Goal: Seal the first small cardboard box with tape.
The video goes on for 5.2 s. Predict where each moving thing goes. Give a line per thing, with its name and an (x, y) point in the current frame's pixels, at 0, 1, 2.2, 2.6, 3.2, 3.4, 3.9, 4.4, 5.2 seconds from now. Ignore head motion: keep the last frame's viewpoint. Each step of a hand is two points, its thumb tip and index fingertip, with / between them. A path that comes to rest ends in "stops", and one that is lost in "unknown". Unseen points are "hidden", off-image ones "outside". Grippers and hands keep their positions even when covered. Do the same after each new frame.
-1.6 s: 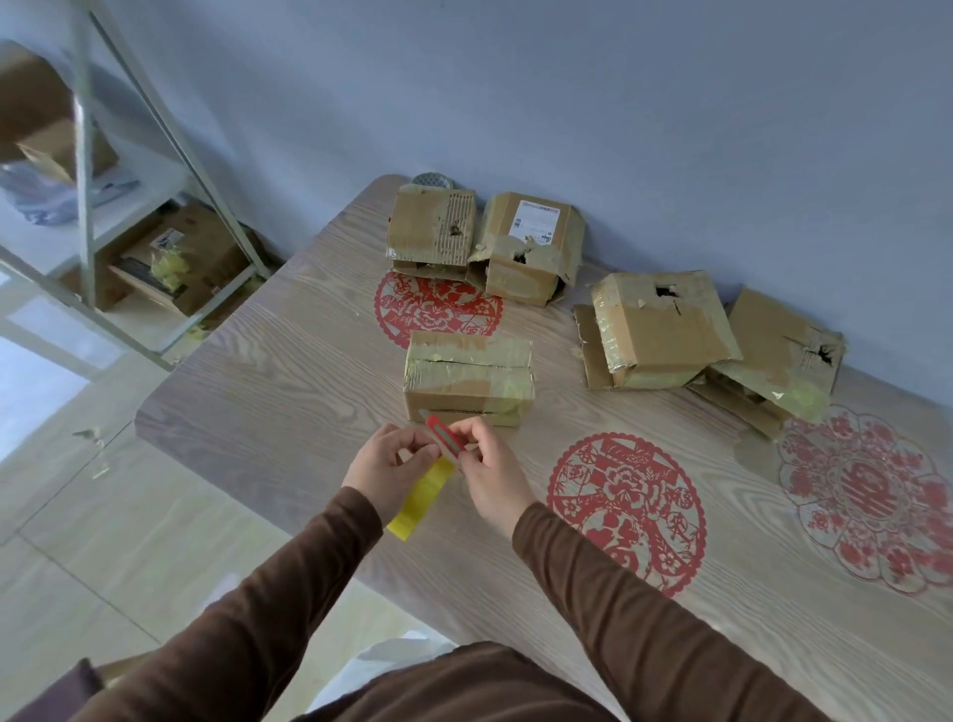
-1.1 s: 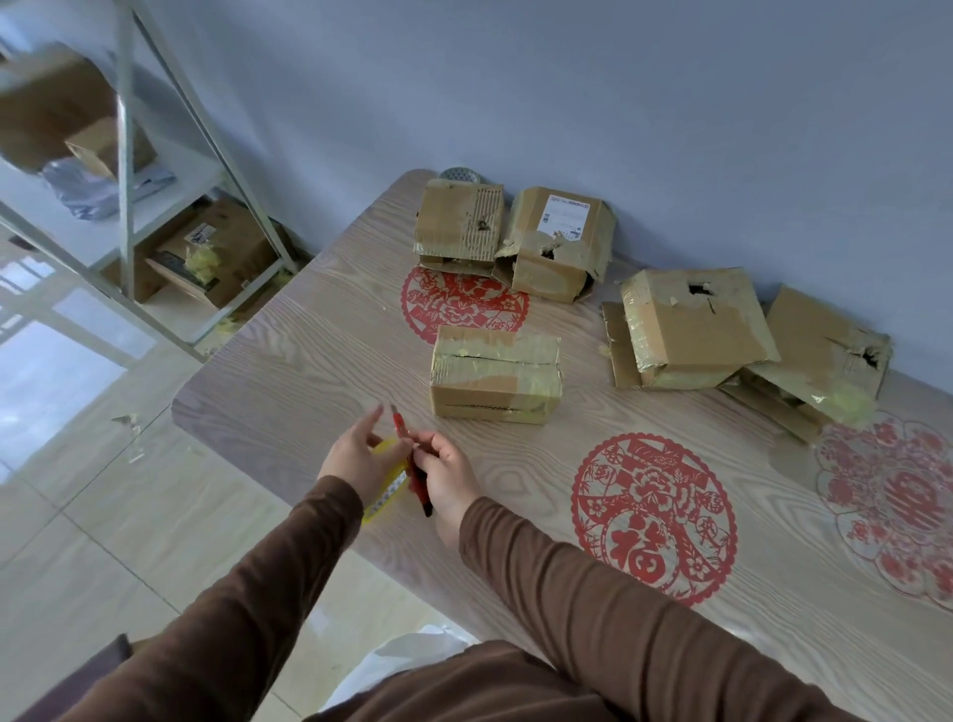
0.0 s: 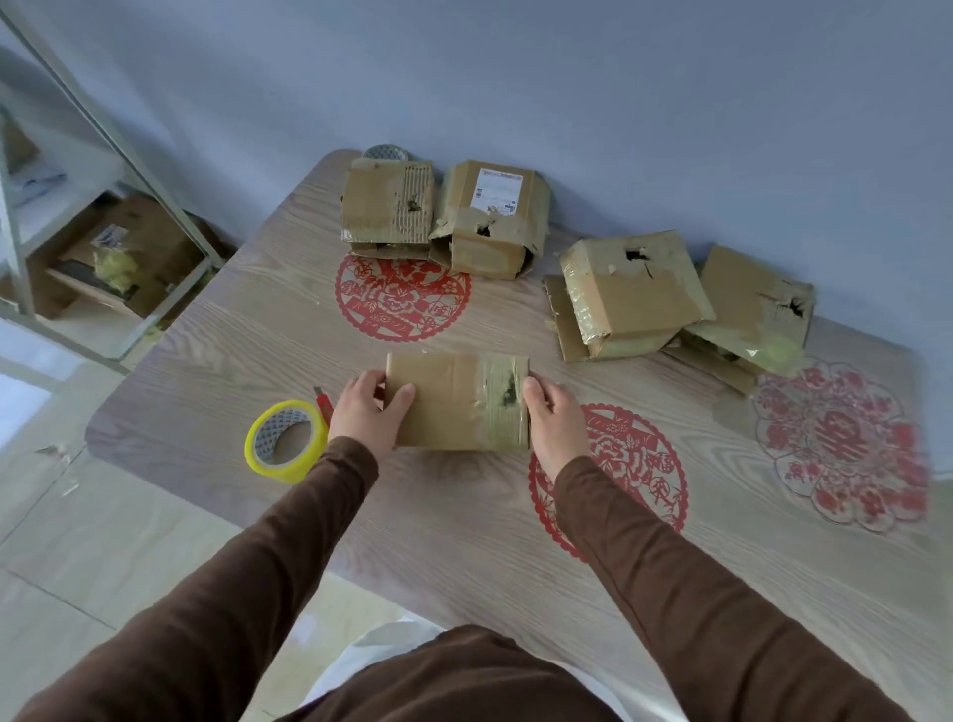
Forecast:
small taped cardboard box: (457, 402) (478, 425) (481, 431) (483, 442) (485, 436) (484, 441) (482, 430) (500, 427) (507, 404)
left hand: (408, 385)/(387, 383) (470, 428)/(460, 374) (460, 397)/(432, 387) (437, 445)/(434, 407) (474, 428)/(453, 372) (435, 400)/(423, 398) (448, 404)/(429, 379) (457, 423)/(439, 424) (344, 455)/(313, 396)
right hand: (530, 380)/(525, 376) (488, 432)/(503, 386) (520, 404)/(554, 390) (533, 446)/(547, 433) (497, 435)/(523, 388) (541, 402)/(553, 398) (531, 407)/(552, 388) (545, 367)/(566, 365) (370, 446)/(379, 414)

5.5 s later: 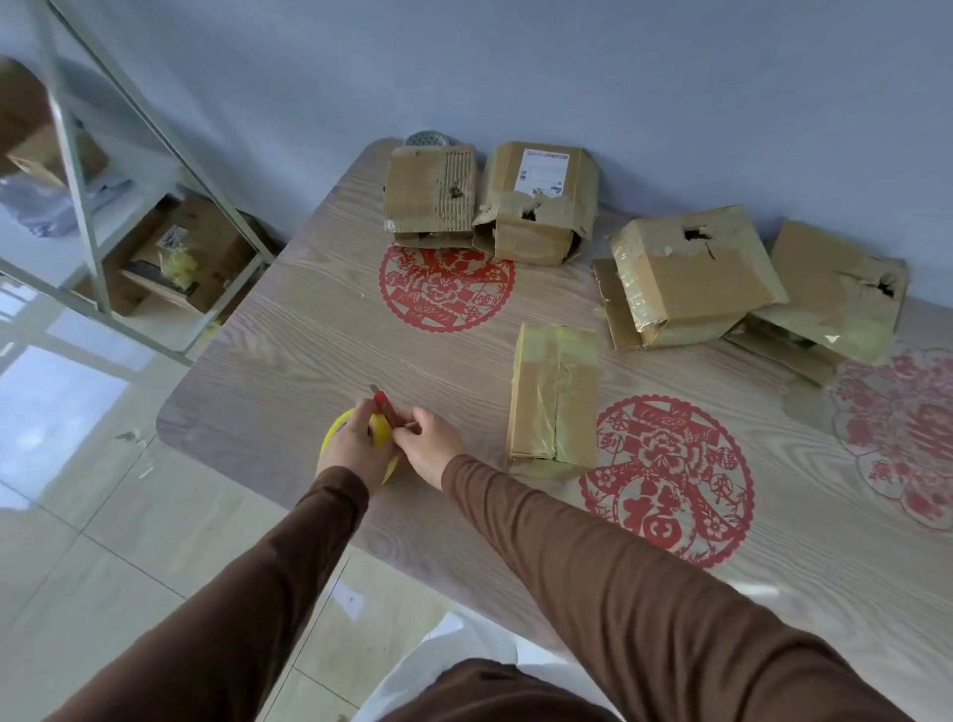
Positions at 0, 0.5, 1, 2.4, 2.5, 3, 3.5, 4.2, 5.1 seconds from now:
small taped cardboard box: (554, 399) (554, 399) (554, 399) (546, 399) (546, 399) (553, 402) (560, 402) (536, 414) (554, 381)
yellow tape roll: (357, 444) (470, 464) (535, 475) (552, 546) (552, 543) (555, 530) (560, 529) (581, 364) (623, 486)
red utility knife: (387, 409) (462, 403) (706, 399) (589, 509) (587, 516) (585, 515) (602, 528) (639, 330) (724, 450)
left hand: (398, 435)/(387, 420) (475, 413)/(471, 414) (540, 404)/(533, 413) (557, 315)/(546, 324) (551, 319)/(527, 326) (573, 335)/(556, 339) (529, 478)/(553, 377) (528, 349)/(526, 318) (554, 450)/(533, 317)
right hand: (396, 430)/(393, 421) (482, 394)/(485, 404) (632, 381)/(609, 376) (547, 504)/(562, 452) (545, 507)/(559, 455) (541, 510)/(559, 457) (552, 512)/(563, 460) (576, 337)/(570, 290) (629, 429)/(625, 374)

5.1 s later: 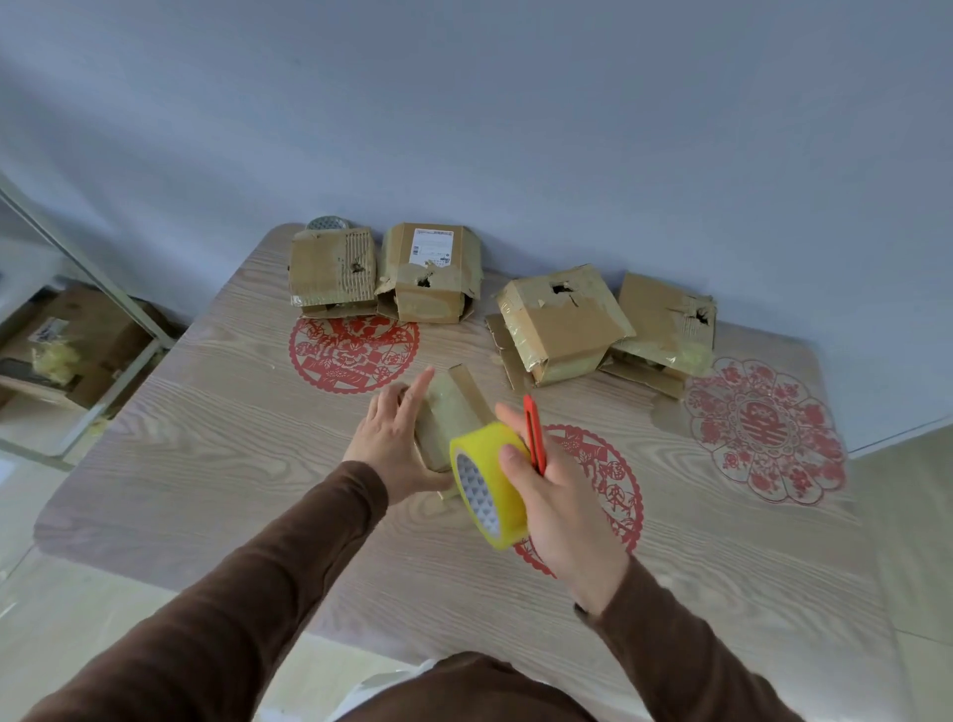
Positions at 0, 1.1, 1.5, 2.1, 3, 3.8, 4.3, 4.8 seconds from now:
small taped cardboard box: (451, 418) (417, 433) (416, 430) (426, 416) stops
yellow tape roll: (493, 484) (434, 416) (432, 421) (469, 537) (459, 535) (449, 537) (405, 560) (360, 562)
red utility knife: (535, 433) (460, 409) (457, 386) (466, 483) (479, 476) (474, 458) (435, 453) (339, 488)
left hand: (461, 481)/(429, 367) (399, 396)/(414, 351) (422, 460)/(410, 361) (421, 435)/(435, 371) (451, 495)/(455, 494) (452, 483)/(448, 494) (425, 502)/(423, 511) (370, 495)/(373, 509)
right hand: (502, 443)/(497, 401) (442, 415)/(451, 364) (442, 404)/(445, 373) (465, 491)/(456, 468) (467, 480)/(494, 482) (484, 459)/(493, 472) (457, 460)/(435, 431) (372, 490)/(358, 477)

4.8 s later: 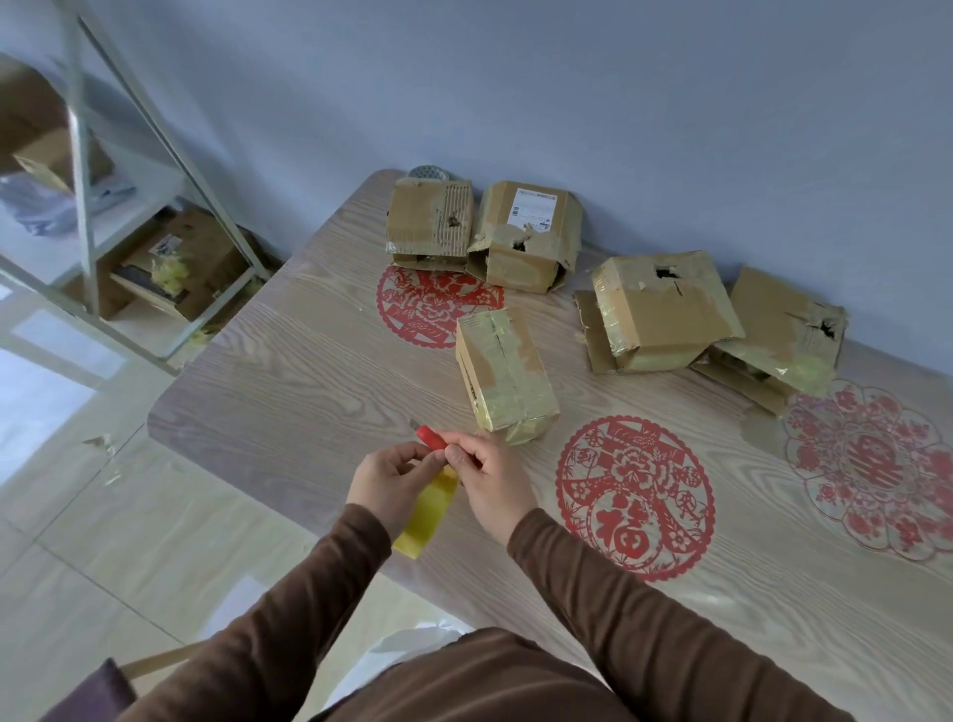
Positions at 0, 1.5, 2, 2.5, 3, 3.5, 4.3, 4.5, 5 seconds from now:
small taped cardboard box: (506, 374) (510, 381) (544, 421) (543, 422) (571, 431) (559, 443) (556, 448) (556, 447) (548, 446)
yellow tape roll: (426, 511) (346, 414) stops
red utility knife: (430, 438) (426, 396) stops
left hand: (443, 450)/(444, 463) (482, 339)/(475, 311) (510, 416)/(487, 383) (500, 413)/(495, 389) (541, 392)/(524, 364) (545, 475)/(551, 412) (541, 448)/(510, 414) (557, 460)/(519, 422) (564, 483)/(529, 457)
right hand: (446, 445)/(434, 430) (507, 439)/(516, 411) (599, 431)/(617, 422) (601, 437)/(603, 433) (612, 454)/(621, 439) (557, 478)/(574, 423) (585, 458)/(586, 463) (573, 449)/(593, 437) (567, 445)/(584, 418)

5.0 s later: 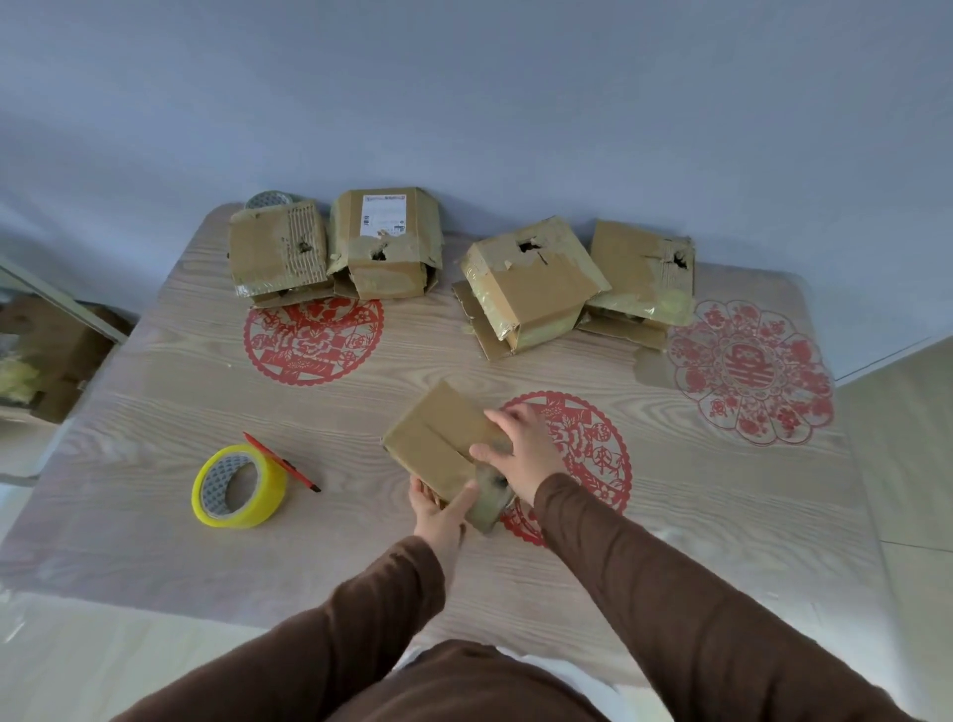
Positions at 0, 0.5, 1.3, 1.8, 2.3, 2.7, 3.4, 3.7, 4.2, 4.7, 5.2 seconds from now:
small taped cardboard box: (453, 453) (476, 468) (553, 476) (858, 562) outside outside (807, 438) (753, 434) (726, 428) (749, 432) (749, 432)
left hand: (477, 484)/(442, 467) (418, 443)/(415, 426) (528, 488)/(520, 458) (844, 577)/(806, 535) outside outside/(935, 474) (804, 463)/(772, 458) (748, 453)/(721, 458) (723, 448)/(697, 458) (826, 462)/(802, 459) outside
right hand: (472, 445)/(485, 412) (547, 441)/(583, 408) (587, 488)/(590, 478) (916, 602)/(897, 573) outside outside (827, 458)/(826, 452) (775, 453)/(771, 441) (751, 454)/(751, 441) (862, 458)/(847, 446) outside

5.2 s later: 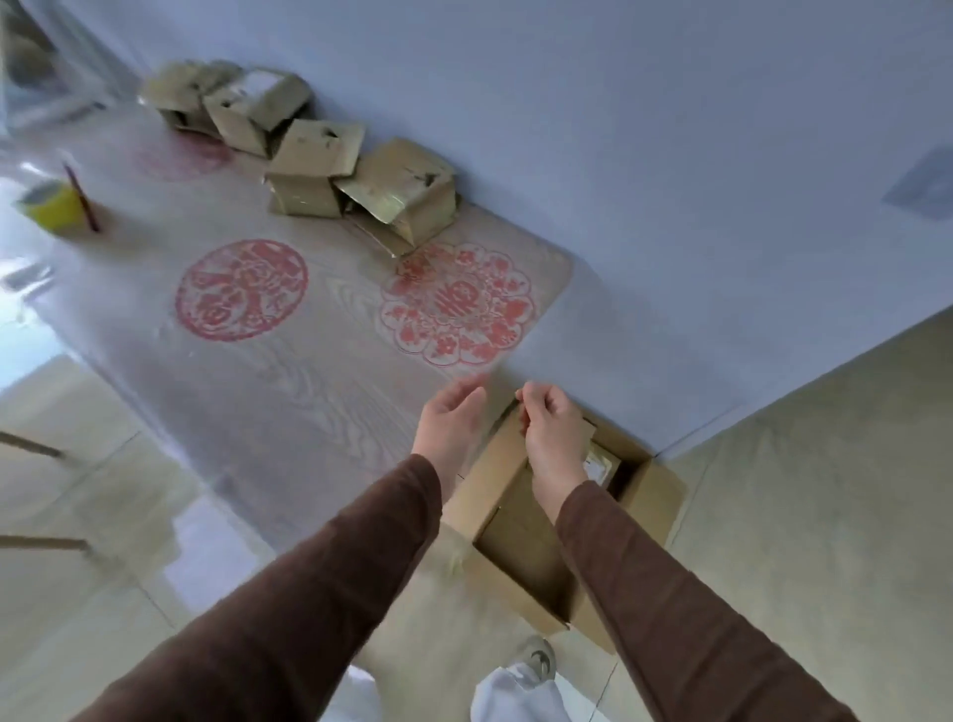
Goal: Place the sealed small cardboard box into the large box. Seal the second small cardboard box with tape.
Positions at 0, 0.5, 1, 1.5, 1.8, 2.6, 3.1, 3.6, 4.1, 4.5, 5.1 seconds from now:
small cardboard box with torn hole and loose flaps: (314, 167) (314, 167) (314, 167) (314, 167) (314, 167) (315, 163) (287, 153) (247, 179) (168, 236) (161, 239) (170, 237)
left hand: (483, 396)/(492, 382) (49, 388)/(62, 373) outside/(3, 311) (73, 190)/(90, 191) (135, 155)/(148, 158) (149, 143)/(163, 146) (158, 143)/(171, 144) (128, 118)/(152, 137) (107, 200)/(124, 205) (105, 202)/(110, 196) (111, 196)/(139, 205)
right hand: (533, 385)/(518, 406) (160, 379)/(152, 377) (77, 302)/(75, 292) (142, 199)/(146, 186) (211, 167)/(251, 171) (293, 161)/(319, 164) (279, 154)/(263, 167) (230, 175)/(239, 204) (145, 235)/(151, 242) (151, 241)/(169, 229) (136, 207)/(175, 219)

